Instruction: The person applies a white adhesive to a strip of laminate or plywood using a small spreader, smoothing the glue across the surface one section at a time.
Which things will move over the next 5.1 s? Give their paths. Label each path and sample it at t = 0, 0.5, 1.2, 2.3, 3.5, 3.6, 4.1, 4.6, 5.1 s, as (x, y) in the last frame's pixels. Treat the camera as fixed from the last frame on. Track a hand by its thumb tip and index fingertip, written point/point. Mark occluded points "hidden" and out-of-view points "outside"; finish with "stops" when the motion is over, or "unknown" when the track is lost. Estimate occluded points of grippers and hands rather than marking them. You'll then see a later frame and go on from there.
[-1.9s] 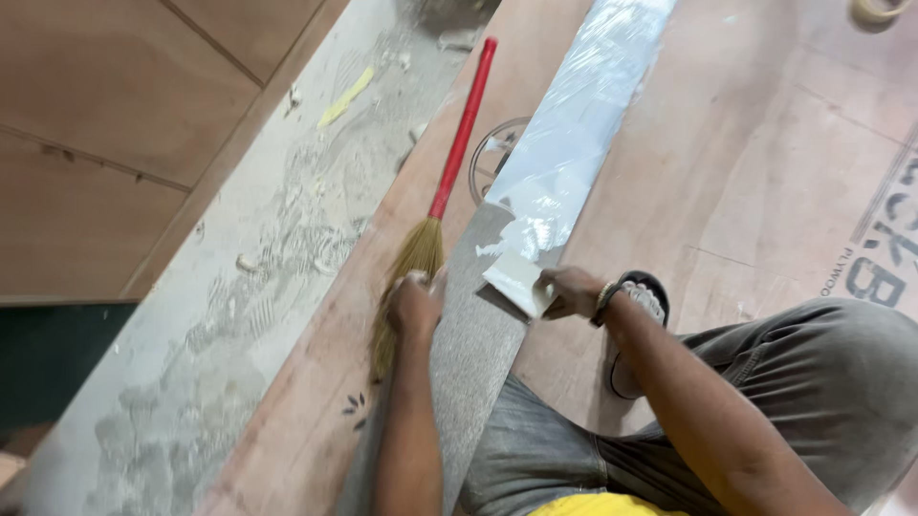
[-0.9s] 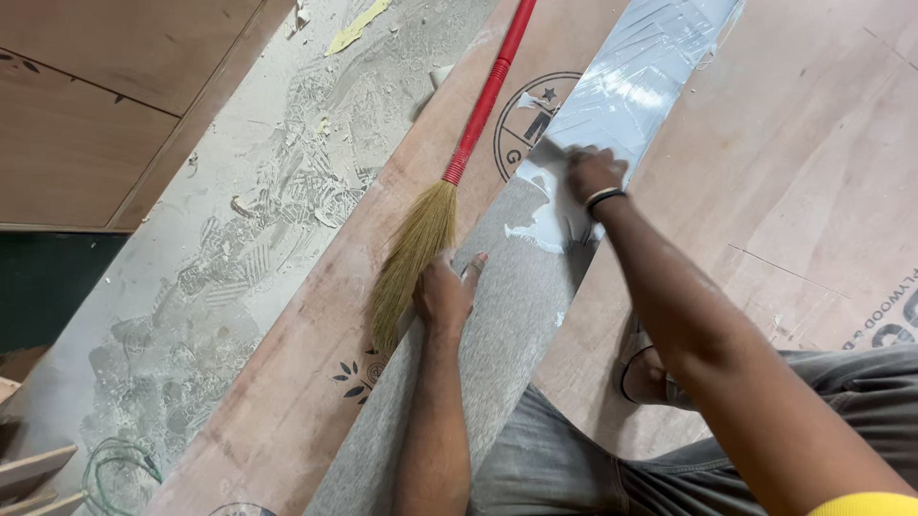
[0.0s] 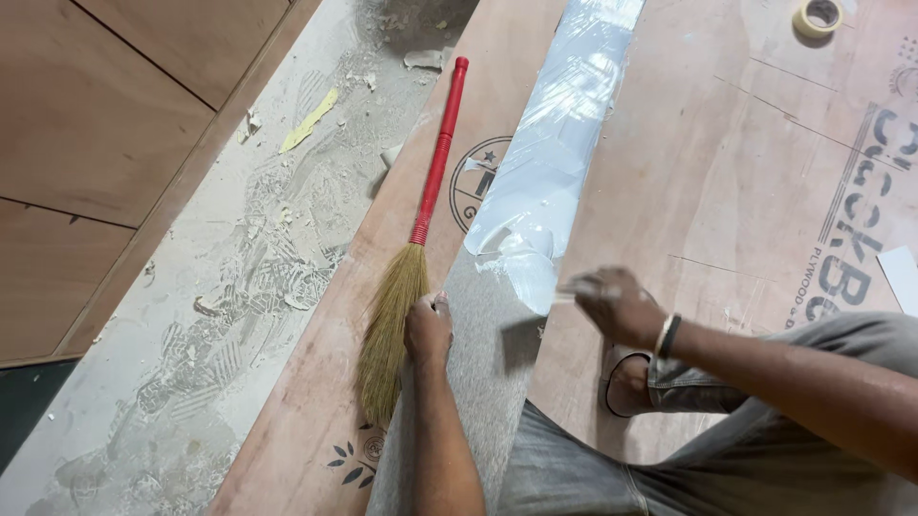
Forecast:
long grey laminate strip: (511, 255) (515, 263) (505, 268) (510, 268) (511, 272) (510, 276) (509, 275) (498, 291) (473, 317)
small flat glue spreader: (568, 294) (556, 155) (488, 280) (545, 203) (535, 230) (535, 247) (567, 309) (566, 186) (455, 258)
left hand: (442, 292)/(440, 299) (446, 302)/(444, 310) (437, 306)/(439, 311) (444, 303)/(445, 309) (444, 296)/(447, 304) (444, 296)/(446, 304) (443, 297)/(443, 303) (414, 385)/(394, 392) (416, 384)/(401, 400)
right hand: (575, 298)/(565, 290) (571, 163)/(565, 158) (520, 289)/(499, 273) (560, 207)/(557, 205) (567, 246)/(556, 231) (561, 264)/(548, 245) (599, 315)/(587, 301) (583, 201)/(582, 194) (483, 270)/(478, 265)

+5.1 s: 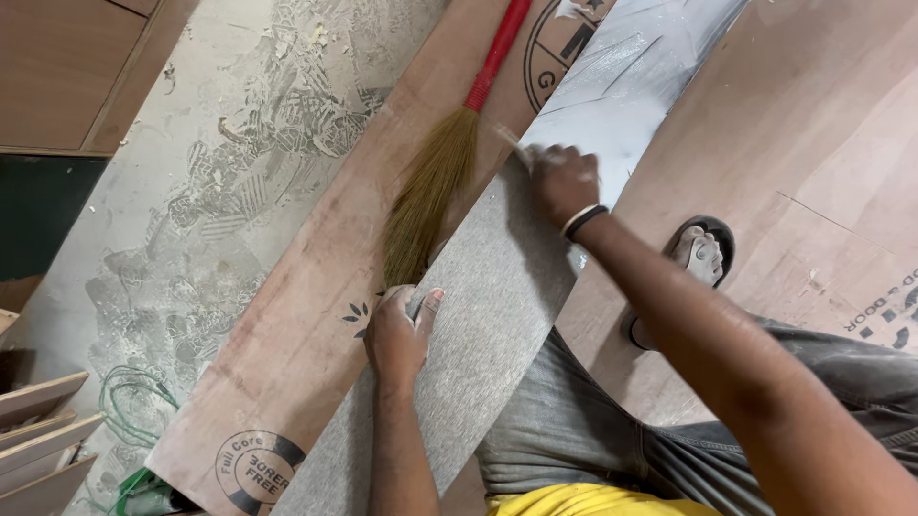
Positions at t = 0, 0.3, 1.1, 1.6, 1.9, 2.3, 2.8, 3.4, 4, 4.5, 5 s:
long grey laminate strip: (519, 229) (518, 239) (520, 242) (513, 249) (514, 252) (528, 243) (530, 243) (522, 263) (527, 247) (558, 244) (526, 289)
small flat glue spreader: (514, 145) (501, 180) (652, 88) (451, 212) (473, 257) (570, 297) (557, 243) (541, 267) (591, 319) (834, 155) (693, 79)
left hand: (438, 291)/(419, 301) (433, 290)/(416, 300) (434, 292)/(414, 294) (445, 288)/(423, 292) (443, 287)/(424, 294) (444, 282)/(430, 283) (439, 272)/(428, 281) (442, 277)/(433, 288) (438, 276)/(425, 287) (449, 313)/(432, 320) (440, 311)/(410, 312)
right hand: (544, 169)/(538, 160) (535, 210)/(525, 185) (662, 120)/(661, 106) (490, 237)/(482, 219) (517, 271)/(498, 250) (607, 310)/(585, 285) (579, 270)/(574, 259) (580, 276)/(558, 256) (653, 333)/(639, 317) (842, 179)/(837, 180) (702, 108)/(701, 103)

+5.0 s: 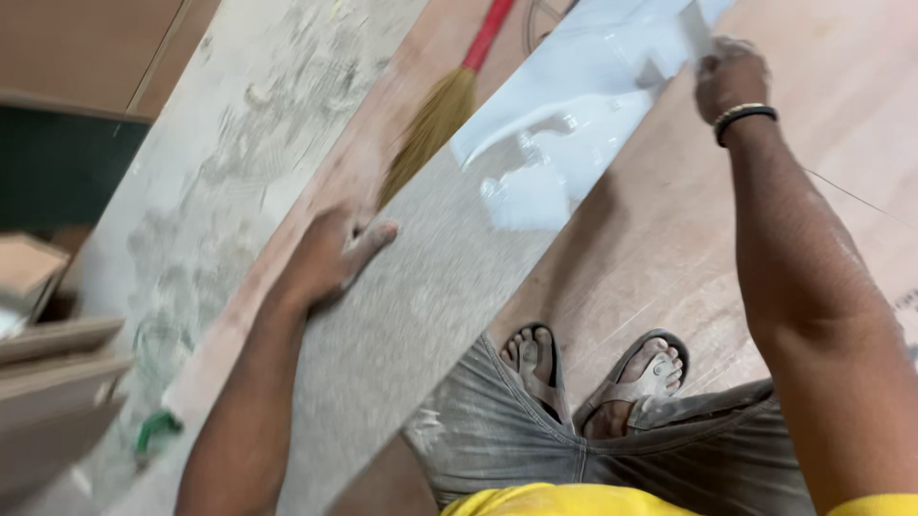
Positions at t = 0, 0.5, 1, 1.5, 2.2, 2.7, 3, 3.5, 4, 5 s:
long grey laminate strip: (485, 222) (440, 230) (399, 249) (427, 229) (460, 214) (418, 245) (407, 250) (415, 268) stops
small flat glue spreader: (696, 32) (534, 123) (452, 152) (434, 289) (582, 110) (482, 194) (464, 253) (544, 141) (378, 212) (547, 133)
left hand: (392, 232)/(369, 237) (392, 219)/(354, 225) (371, 199)/(337, 215) (376, 213)/(361, 236) (373, 258)/(368, 268) (343, 250)/(338, 265) (339, 248)/(329, 268) (355, 275)/(339, 286) (361, 276)/(352, 289) (347, 270)/(339, 287)
right hand: (704, 63)/(705, 59) (551, 133)/(549, 124) (464, 193)/(471, 170) (457, 306)/(440, 283) (587, 130)/(591, 112) (502, 208)/(501, 191) (484, 270)/(473, 253) (550, 169)/(552, 150) (416, 234)/(401, 214) (554, 160)/(555, 143)

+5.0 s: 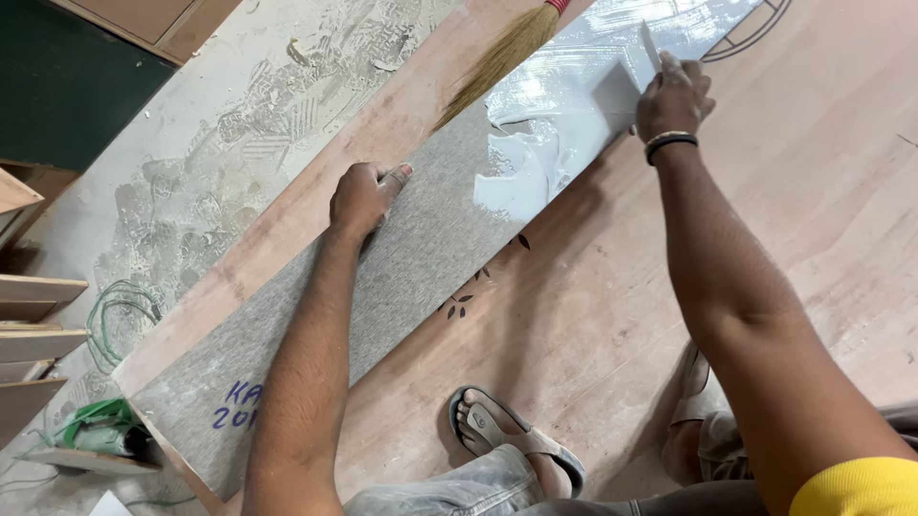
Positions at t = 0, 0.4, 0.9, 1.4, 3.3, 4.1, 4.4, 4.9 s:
long grey laminate strip: (480, 186) (463, 184) (444, 193) (518, 143) (459, 184) (440, 184) (435, 183) (425, 187)
small flat glue spreader: (651, 47) (508, 97) (504, 137) (677, 111) (566, 174) (550, 244) (502, 184) (437, 103)
left hand: (409, 170)/(391, 196) (414, 163)/(397, 186) (401, 118)/(379, 163) (417, 124)/(397, 169) (354, 146)/(337, 190) (335, 136)/(331, 185) (332, 142)/(333, 189) (347, 152)/(326, 193)
right hand: (656, 78)/(654, 65) (525, 125)/(522, 108) (528, 189)/(516, 138) (687, 137)/(685, 139) (587, 189)/(589, 200) (584, 276)/(582, 228) (638, 168)/(638, 187) (448, 139)/(461, 142)

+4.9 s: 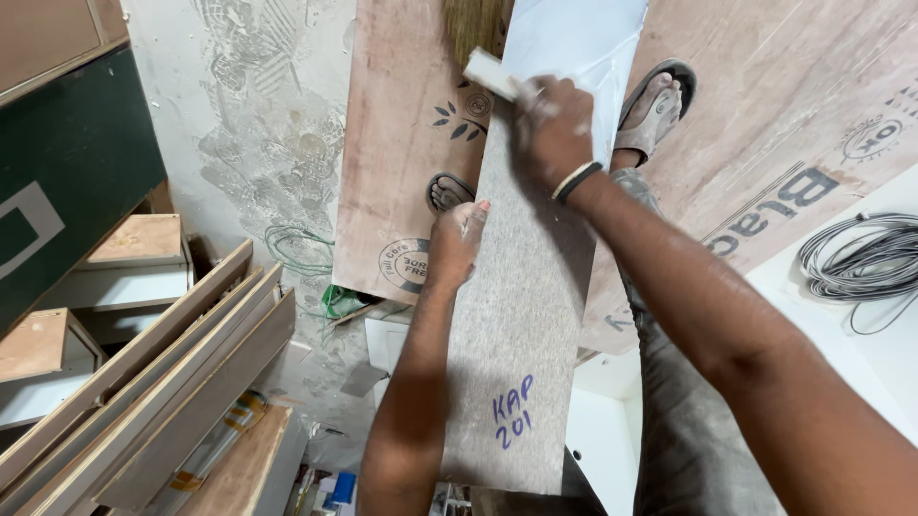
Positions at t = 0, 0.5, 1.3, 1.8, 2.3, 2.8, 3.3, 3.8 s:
long grey laminate strip: (542, 193) (520, 203) (527, 211) (507, 213) (496, 212) (498, 224) stops
small flat glue spreader: (491, 75) (559, 203) (555, 63) (529, 167) (604, 121) (503, 133) (560, 198) hidden
left hand: (486, 202)/(483, 225) (458, 202)/(464, 220) (478, 265)/(484, 263) (450, 265)/(457, 261) (432, 273)/(441, 279) (436, 274)/(444, 278) (421, 275)/(435, 280) (425, 277)/(435, 285)
right hand: (521, 113)/(526, 97) (586, 228)/(573, 201) (575, 85)/(585, 84) (546, 203)/(538, 174) (636, 160)/(632, 139) (534, 155)/(538, 141) (585, 222)/(573, 203) (612, 80)/(617, 73)

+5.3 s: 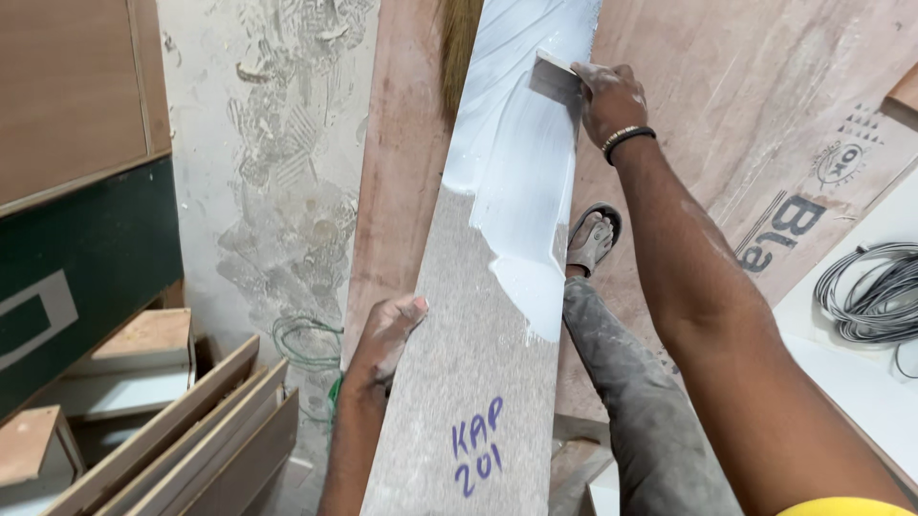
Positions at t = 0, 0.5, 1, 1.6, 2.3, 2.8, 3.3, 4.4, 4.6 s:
long grey laminate strip: (502, 222) (511, 225) (484, 252) (462, 271) (471, 270) (473, 243) (471, 270) (478, 288) (477, 291)
small flat glue spreader: (559, 66) (529, 255) (531, 369) (501, 406) (507, 158) (452, 256) (463, 275) (506, 217) (501, 299)
left hand: (418, 303)/(435, 317) (437, 296)/(455, 301) (415, 294)/(438, 294) (400, 282)/(428, 284) (437, 317)/(453, 307) (432, 309)/(445, 307) (413, 308)/(436, 300) (422, 298)/(439, 301) (422, 295)/(438, 297)
right hand: (587, 90)/(575, 71) (561, 266)/(549, 243) (586, 387)/(560, 369) (543, 411)/(517, 395) (521, 157)/(521, 153) (478, 266)/(466, 247) (496, 295)/(485, 278) (536, 232)/(535, 222) (534, 316)/(522, 298)

